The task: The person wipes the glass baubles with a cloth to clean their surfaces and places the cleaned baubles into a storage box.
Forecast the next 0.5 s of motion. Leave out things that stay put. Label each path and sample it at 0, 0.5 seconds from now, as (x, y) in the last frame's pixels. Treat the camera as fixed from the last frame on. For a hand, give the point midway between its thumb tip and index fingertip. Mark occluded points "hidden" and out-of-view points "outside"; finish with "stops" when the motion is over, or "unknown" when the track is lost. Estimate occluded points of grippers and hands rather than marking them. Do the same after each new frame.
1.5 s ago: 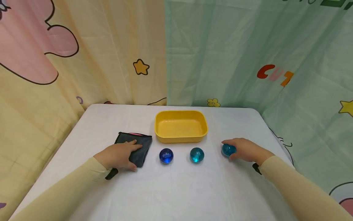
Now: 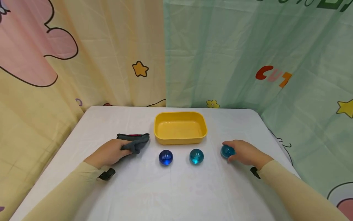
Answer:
dark gray cloth: (134, 143) (125, 134)
light blue glass ball: (228, 152) (221, 141)
left hand: (133, 150) (121, 130)
right hand: (225, 154) (219, 143)

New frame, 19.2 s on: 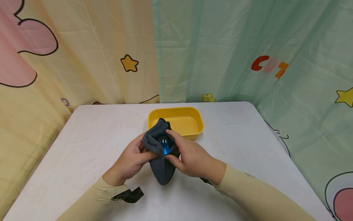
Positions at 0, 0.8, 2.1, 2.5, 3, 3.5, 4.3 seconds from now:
right hand: (164, 144) (164, 145) (165, 150) (164, 146) (166, 152) (164, 147) (164, 147)

